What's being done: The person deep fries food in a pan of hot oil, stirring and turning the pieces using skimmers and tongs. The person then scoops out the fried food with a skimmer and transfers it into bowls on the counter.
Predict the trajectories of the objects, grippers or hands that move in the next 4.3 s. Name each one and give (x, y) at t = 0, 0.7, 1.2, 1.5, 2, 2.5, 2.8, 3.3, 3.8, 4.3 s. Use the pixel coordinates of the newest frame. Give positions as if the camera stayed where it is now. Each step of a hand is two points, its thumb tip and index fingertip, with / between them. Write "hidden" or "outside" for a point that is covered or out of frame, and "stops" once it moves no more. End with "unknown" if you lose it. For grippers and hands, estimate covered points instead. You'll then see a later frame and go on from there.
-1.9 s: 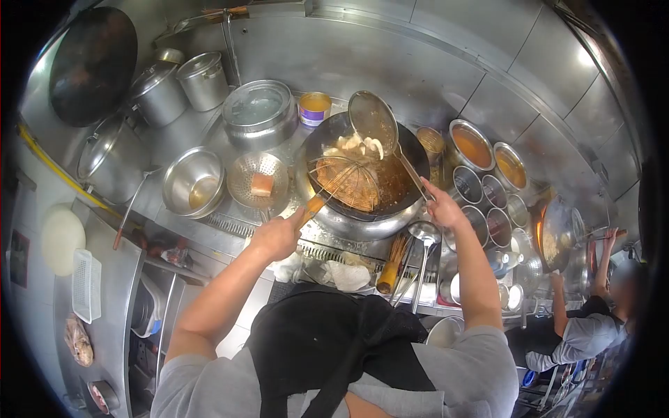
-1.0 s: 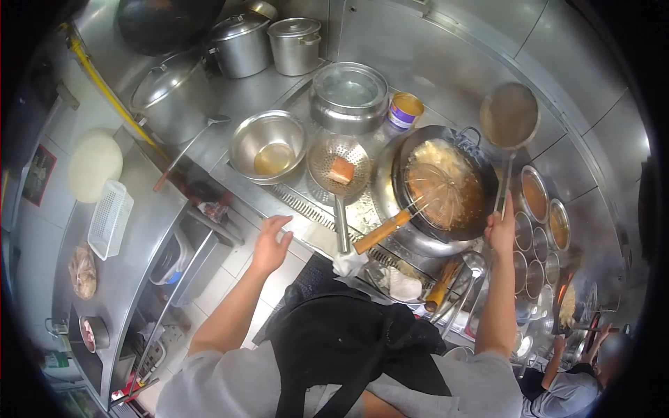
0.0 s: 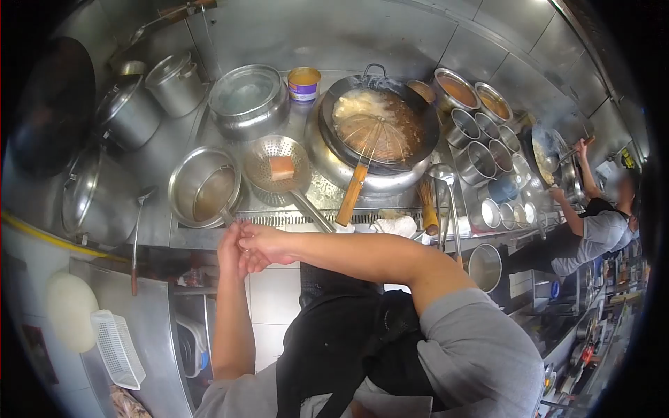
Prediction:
wire spider skimmer with wooden handle: (369, 148) (371, 147) (366, 134) (362, 129) (364, 124) (377, 121) (386, 130) (376, 148) stops
fine mesh strainer with metal handle: (212, 194) (382, 62) (383, 100) (397, 91) (434, 103) (398, 103) (404, 96) (411, 91) (424, 92) (442, 100)
perforated steel skimmer: (277, 167) (277, 167) (277, 167) (277, 167) (277, 167) (277, 167) (277, 167) (278, 167) (275, 155) (302, 114)
square piece of pork belly: (281, 167) (281, 167) (281, 167) (281, 167) (281, 167) (281, 167) (281, 167) (282, 166) (282, 157) (316, 122)
batch of pale fried strips: (361, 107) (361, 107) (361, 107) (361, 107) (361, 107) (384, 100) (379, 94) (394, 83) (413, 81) (427, 89)
left hand: (233, 224)/(243, 219) (367, 203)/(360, 178) (332, 178)/(341, 153) (321, 160)/(335, 138) (327, 144)/(342, 127) (356, 145)/(362, 128) (370, 178)/(375, 153) (336, 210)/(314, 198) (309, 222)/(300, 214) (315, 191)/(310, 177)
right hand: (240, 237)/(239, 241) (437, 151)/(427, 135) (462, 140)/(443, 121) (459, 158)/(451, 134) (470, 157)/(466, 134) (448, 162)/(442, 146) (455, 156)/(447, 140) (463, 154)/(454, 145) (462, 168)/(457, 157) (467, 180)/(464, 168)

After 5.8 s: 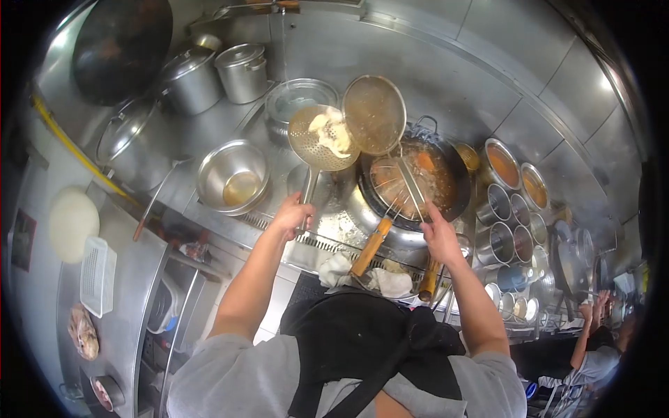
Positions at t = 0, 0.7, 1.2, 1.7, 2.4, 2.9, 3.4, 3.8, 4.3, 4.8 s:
fine mesh strainer with metal handle: (375, 118) (458, 154) (439, 160) (459, 153) (421, 170) stops
perforated steel skimmer: (323, 139) (313, 182) (315, 185) (315, 185) (315, 185) (317, 187) (317, 177) (297, 169) (299, 125) (306, 191)
batch of pale fried strips: (331, 131) (308, 184) (311, 188) (311, 188) (311, 188) (314, 190) (314, 183) (294, 163) (294, 125) (305, 187)
long steel ladle with wooden grip: (458, 245) (458, 245) (458, 245) (458, 245) (460, 246) (461, 247) (494, 81) (301, 114) (326, 115) (309, 183)
left hand: (314, 208)/(309, 195) (320, 231)/(312, 209) (359, 244)/(376, 215) (349, 231)/(372, 209) (320, 239)/(323, 219) (298, 243)/(300, 248) (323, 241)/(318, 239) (309, 236)/(302, 231) (314, 218)/(305, 207) (303, 246)/(302, 240)
right hand: (426, 224)/(431, 197) (471, 244)/(480, 219) (475, 249)/(476, 224) (492, 256)/(497, 232) (466, 257)/(474, 237) (443, 333)/(449, 327) (486, 276)/(494, 253) (353, 199)/(341, 190) (383, 226)/(384, 190) (369, 238)/(363, 237)

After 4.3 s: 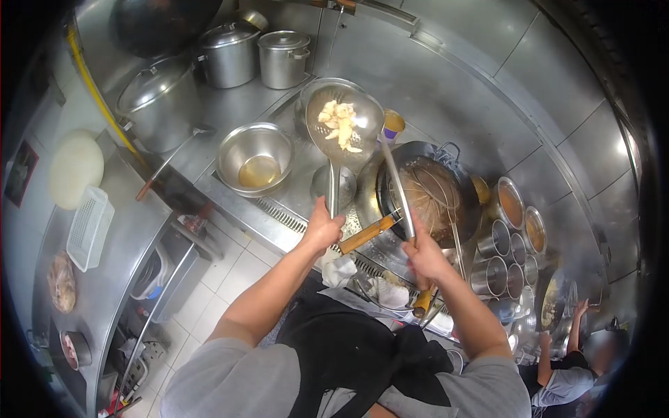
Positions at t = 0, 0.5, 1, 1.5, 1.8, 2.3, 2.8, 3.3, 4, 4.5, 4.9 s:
perforated steel skimmer: (343, 123) (329, 188) (348, 197) stops
batch of pale fried strips: (339, 122) (339, 185) (499, 198) outside hidden outside hidden hidden hidden hidden hidden
long steel ladle with wooden grip: (366, 120) (335, 182) (490, 192) outside hidden hidden hidden hidden outside (480, 336) (468, 278)
small steel bowl: hidden hidden hidden outside outside outside outside outside outside (418, 175) (381, 155)
batch of pale food chunks: hidden hidden hidden outside outside outside outside outside outside (414, 173) (377, 156)
left hand: (341, 216)/(333, 205) (318, 242)/(316, 236) (396, 317)/(410, 314) outside outside unknown
right hand: (407, 238)/(415, 205) (391, 246)/(386, 244) (493, 330)/(491, 303) outside outside outside outside outside outside outside (427, 358)/(444, 348)

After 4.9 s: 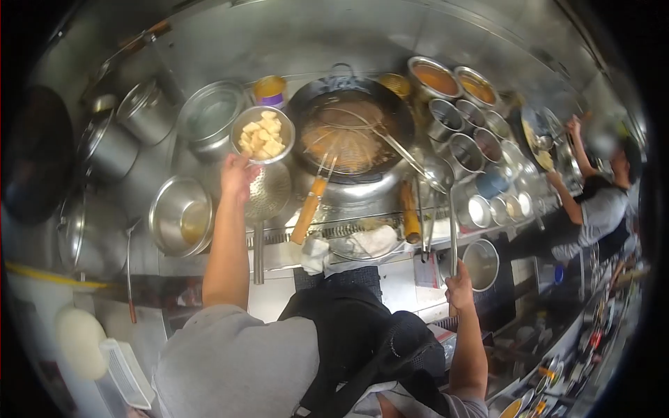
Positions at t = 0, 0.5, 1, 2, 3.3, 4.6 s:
fine mesh strainer with metal handle: (350, 119) (350, 119) (350, 119) (350, 119) hidden (365, 81)
perforated steel skimmer: (266, 191) (266, 191) (266, 191) (266, 191) (266, 191) (249, 139)
long steel ladle with wooden grip: (437, 176) (426, 163) (422, 169) hidden hidden (429, 168)
small steel bowl: (262, 135) (238, 184) (257, 158) (489, 378) hidden hidden
batch of pale food chunks: (261, 137) (263, 199) (263, 199) (263, 199) (263, 199) (248, 148)
left hand: (245, 149)/(242, 155) (230, 193)/(225, 195) (251, 184)/(252, 187) (482, 360)/(480, 358) (411, 315)/(412, 303) (252, 232)/(248, 219)
right hand: (448, 279)/(458, 258) (449, 250)/(458, 228) (439, 255)/(449, 230) (461, 415)/(460, 412) (453, 403)/(461, 393) (434, 160)/(429, 140)

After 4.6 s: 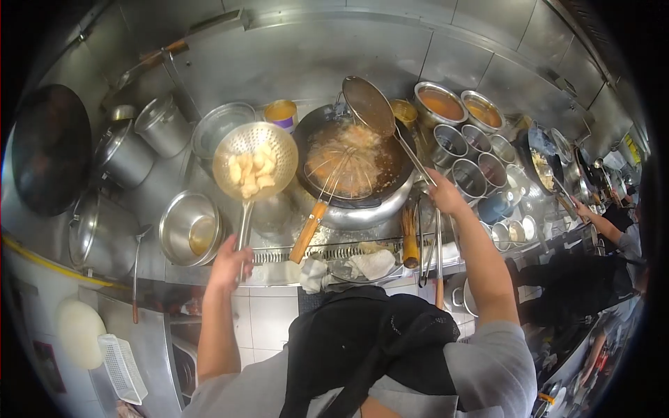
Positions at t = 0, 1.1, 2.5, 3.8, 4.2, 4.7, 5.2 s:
wire spider skimmer with wooden handle: (337, 180) (337, 180) (343, 183) (308, 173) (314, 171) (330, 175) (343, 170)
fine mesh strainer with metal handle: (370, 108) (384, 127) (358, 135) (359, 132) (394, 99) (389, 103) (345, 110)
perforated steel skimmer: (254, 162) (317, 116) (272, 208) stops
batch of pale food chunks: (252, 170) (313, 122) hidden (361, 141) stops
large browned piece of meat: (343, 170) (343, 170) (343, 170) (324, 171) (326, 172) (339, 173) (348, 171)
left hand: (251, 248)/(249, 235) (303, 165)/(296, 156) (312, 246)/(313, 219) (255, 206)/(274, 187) (259, 198)/(278, 182) (281, 228)/(297, 202) (282, 217)/(303, 192)
right hand: (430, 186)/(426, 166) (454, 169)/(437, 153) (418, 217)/(416, 187) (413, 206)/(409, 175) (446, 182)/(442, 156) (450, 189)/(446, 164) (448, 160)/(428, 146)

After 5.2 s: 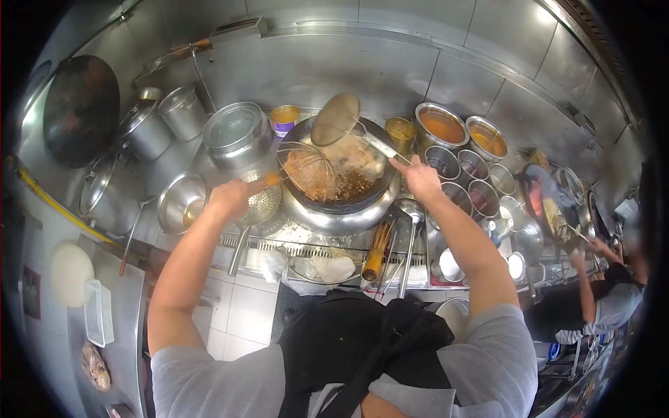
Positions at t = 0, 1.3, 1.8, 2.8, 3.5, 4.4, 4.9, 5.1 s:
wire spider skimmer with wooden handle: (301, 169) (282, 155) (277, 158) (324, 150) (295, 151) (297, 138) (308, 151) (319, 152)
fine mesh strainer with metal handle: (338, 120) (360, 167) (348, 159) (338, 181) (344, 179) (351, 179) (352, 179) (350, 171)
large browned piece of meat: (310, 172) (294, 158) (291, 160) (296, 154) (315, 155) stops
left hand: (238, 200)/(262, 182) (224, 180)/(226, 176) (221, 182)/(240, 170) (287, 192)/(292, 174) (228, 184)/(240, 171) (215, 159)/(229, 150) (236, 167)/(249, 158) (259, 182)/(268, 170)
right hand: (414, 174)/(394, 158) (427, 240)/(407, 221) (418, 227)/(397, 204) (409, 256)/(388, 227) (422, 250)/(401, 222) (436, 244)/(408, 217) (439, 237)/(412, 212) (447, 209)/(416, 190)

